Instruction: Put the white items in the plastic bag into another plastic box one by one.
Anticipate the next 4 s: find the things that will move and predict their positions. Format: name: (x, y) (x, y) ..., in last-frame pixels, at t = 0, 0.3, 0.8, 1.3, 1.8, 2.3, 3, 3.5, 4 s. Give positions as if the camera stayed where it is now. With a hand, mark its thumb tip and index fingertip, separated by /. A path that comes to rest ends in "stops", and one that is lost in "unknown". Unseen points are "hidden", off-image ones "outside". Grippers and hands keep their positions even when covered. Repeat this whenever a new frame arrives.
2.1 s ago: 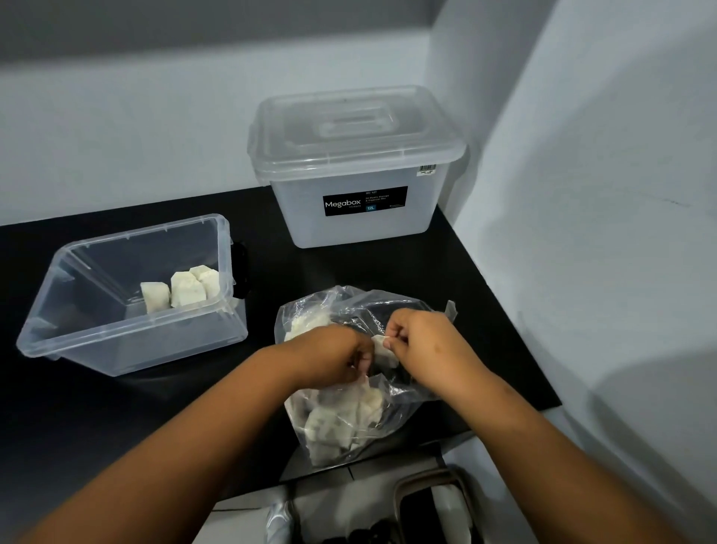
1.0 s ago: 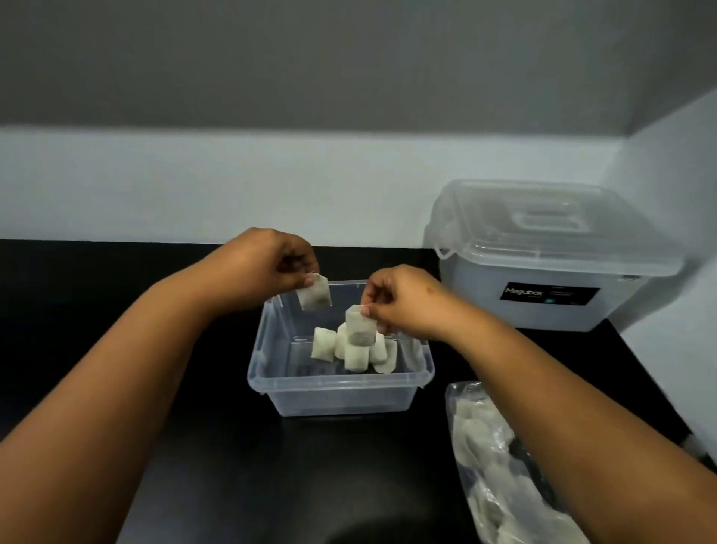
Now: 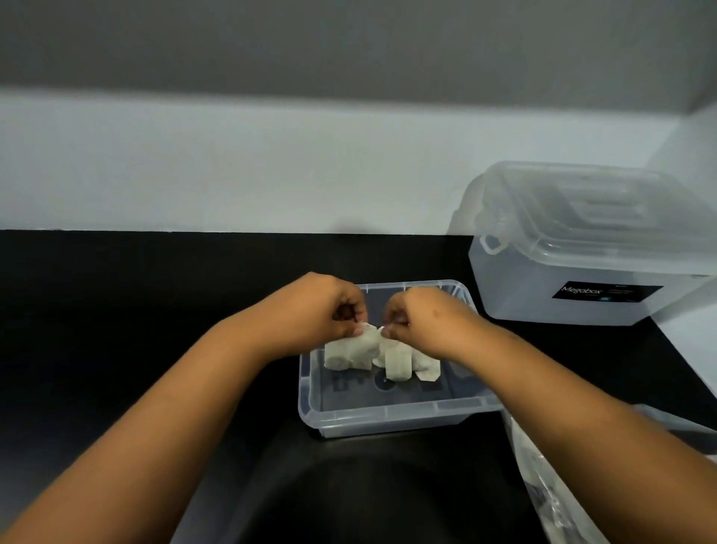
white tea bag: (358, 344) (378, 367) (382, 359) stops
white tea bag: hidden hidden hidden hidden hidden hidden hidden (671, 509) (541, 363)
white tea bag: hidden hidden hidden hidden hidden (642, 489) (687, 509) (690, 463) (604, 376)
clear plastic bag: (560, 488) (560, 488) (560, 488) (560, 488) (575, 483) (608, 500) (596, 501) stops
left hand: (363, 332)/(367, 327) (377, 348)/(384, 347) (379, 335)/(377, 326) (636, 411)/(628, 389) (598, 489)/(596, 449) (665, 485)/(655, 470) (645, 533)/(660, 539) (687, 497)/(682, 488) (542, 349)/(543, 339)
right hand: (380, 330)/(383, 323) (432, 323)/(435, 320) (530, 351)/(533, 351) (677, 469)/(669, 465) (610, 508)/(594, 491) (669, 481)/(665, 484) outside/(703, 502) outside/(716, 463) (632, 364)/(626, 361)

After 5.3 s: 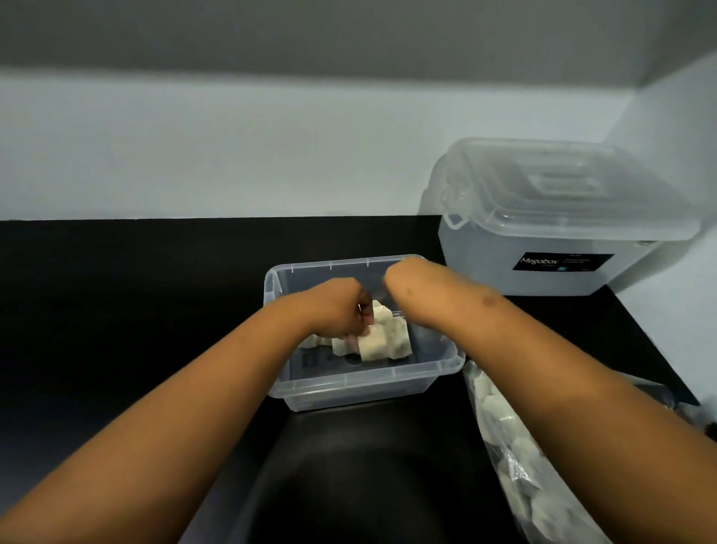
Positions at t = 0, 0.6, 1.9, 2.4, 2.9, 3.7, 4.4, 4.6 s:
white tea bag: hidden hidden hidden (551, 412) (569, 426) (565, 419) (561, 412) (571, 412)
clear plastic bag: (538, 466) (538, 466) (528, 440) (525, 438) (537, 447) stops
left hand: (364, 330)/(367, 325) (367, 320)/(363, 318) (492, 403)/(478, 378) (476, 399)/(472, 381) (596, 454)/(592, 448) (590, 430)/(572, 428) (556, 403)/(548, 401) (566, 409)/(560, 404)
right hand: (405, 307)/(405, 305) (493, 339)/(507, 336) (522, 406)/(530, 411) (561, 420)/(581, 413) (578, 430)/(587, 419) (589, 420)/(587, 421) (580, 431)/(564, 423) (589, 420)/(576, 416)

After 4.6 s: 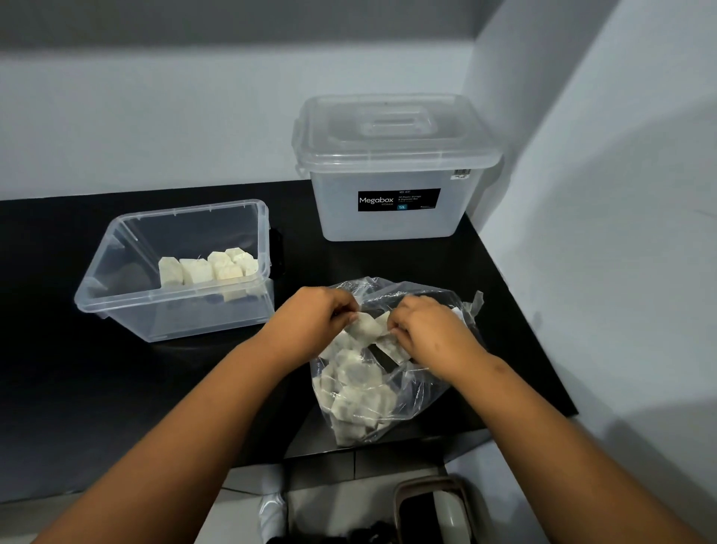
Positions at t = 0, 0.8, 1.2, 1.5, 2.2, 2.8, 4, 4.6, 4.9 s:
white tea bag: (364, 329) (226, 230) (130, 246) (118, 262) (169, 287) (164, 294) stops
white tea bag: (385, 324) (274, 231) (183, 247) (173, 284) (177, 283) stops
white tea bag: hidden hidden hidden hidden hidden hidden hidden (376, 314) (356, 314)
left hand: (356, 313)/(359, 312) (219, 211)/(223, 208) (123, 227)/(129, 224) (109, 244)/(117, 243) (161, 269)/(166, 269) (159, 270)/(167, 257) (359, 336)/(368, 318) (357, 315)/(364, 302) (341, 305)/(352, 301)
right hand: (391, 327)/(388, 327) (266, 210)/(264, 211) (172, 232)/(172, 232) (162, 269)/(165, 270) (180, 242)/(187, 243) (224, 227)/(233, 228) (404, 338)/(403, 337) (398, 339)/(398, 337) (384, 338)/(365, 323)

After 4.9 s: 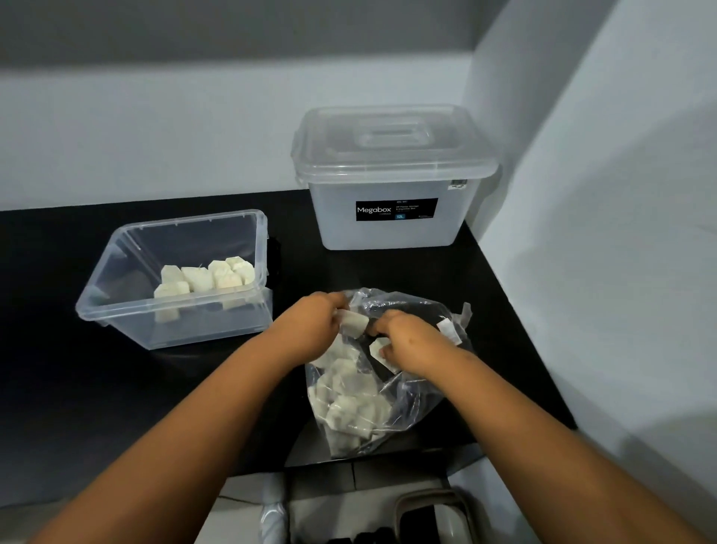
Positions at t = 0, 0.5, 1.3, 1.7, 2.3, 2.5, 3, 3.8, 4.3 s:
white tea bag: (352, 323) (338, 323) (149, 226) (135, 263) (177, 297) (184, 302) (188, 296) stops
white tea bag: (383, 353) (385, 357) (192, 240) (190, 293) (209, 292) stops
left hand: (337, 315)/(348, 311) (330, 318)/(327, 309) (144, 212)/(149, 208) (132, 249)/(136, 245) (178, 284)/(182, 281) (182, 288)/(188, 286) (187, 221)/(192, 211) (315, 330)/(300, 330) (308, 342)/(311, 339)
right hand: (380, 348)/(361, 332) (377, 350)/(374, 347) (188, 226)/(193, 230) (194, 279)/(194, 281) (212, 268)/(223, 265) (207, 261)/(219, 262) (203, 243)/(209, 239) (376, 337)/(369, 341) (351, 337)/(336, 330)

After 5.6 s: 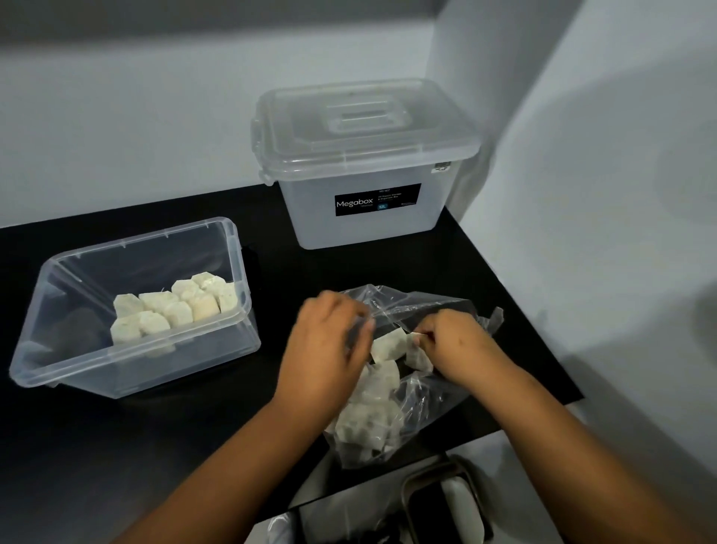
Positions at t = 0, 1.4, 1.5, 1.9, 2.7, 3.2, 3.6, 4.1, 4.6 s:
white tea bag: (389, 345) (272, 258) (219, 246) (99, 281) (174, 319) (225, 316) stops
white tea bag: (419, 353) (317, 270) (272, 256) (165, 297) (184, 317) (193, 326) stops
left hand: (371, 320)/(369, 312) (264, 242)/(276, 239) (213, 228)/(222, 223) (88, 271)/(91, 258) (161, 303)/(168, 297) (216, 305)/(221, 300) (237, 233)/(232, 232) (361, 339)/(360, 334) (372, 351)/(369, 349)
right hand: (418, 334)/(419, 344) (311, 258)/(318, 256) (266, 243)/(273, 240) (160, 286)/(154, 284) (177, 271)/(179, 267) (211, 263)/(211, 261) (308, 295)/(309, 294) (376, 363)/(368, 358) (411, 337)/(403, 348)

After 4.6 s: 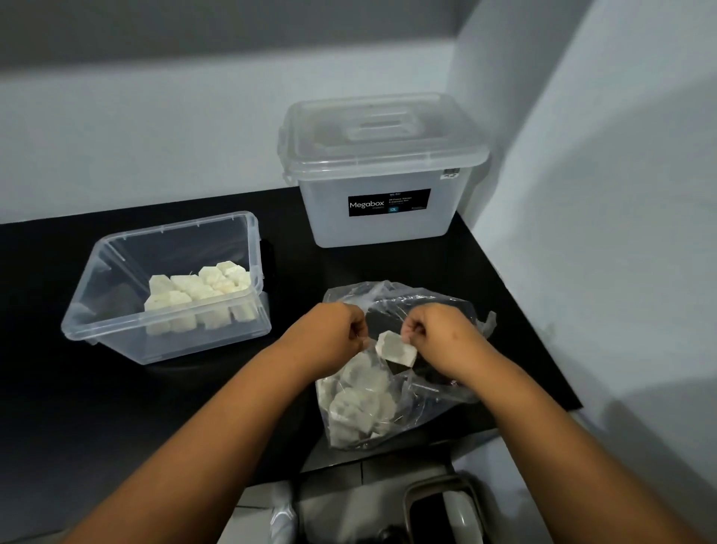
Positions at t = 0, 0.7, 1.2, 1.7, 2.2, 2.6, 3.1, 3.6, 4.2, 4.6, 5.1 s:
white tea bag: (395, 349) (361, 332) (340, 360) (347, 342) (314, 300) (164, 237) (123, 277) (148, 294) (177, 313) (184, 329) (184, 329)
white tea bag: hidden hidden hidden (387, 345) (345, 279) (218, 238) (173, 308) (192, 307) (195, 308) hidden hidden
left hand: (369, 338)/(366, 337) (361, 311)/(357, 309) (335, 354)/(330, 353) (344, 331)/(343, 333) (318, 283)/(316, 279) (166, 223)/(162, 222) (123, 264)/(119, 262) (147, 279)/(146, 279) (168, 301)/(174, 300) (181, 216)/(177, 218) (351, 342)/(334, 346)
right hand: (408, 330)/(400, 340) (389, 343)/(380, 345) (361, 359)/(363, 357) (387, 329)/(388, 334) (348, 273)/(350, 273) (221, 222)/(225, 223) (188, 292)/(178, 296) (197, 290)/(202, 288) (179, 266)/(188, 264) (220, 258)/(230, 254) (397, 352)/(398, 356)

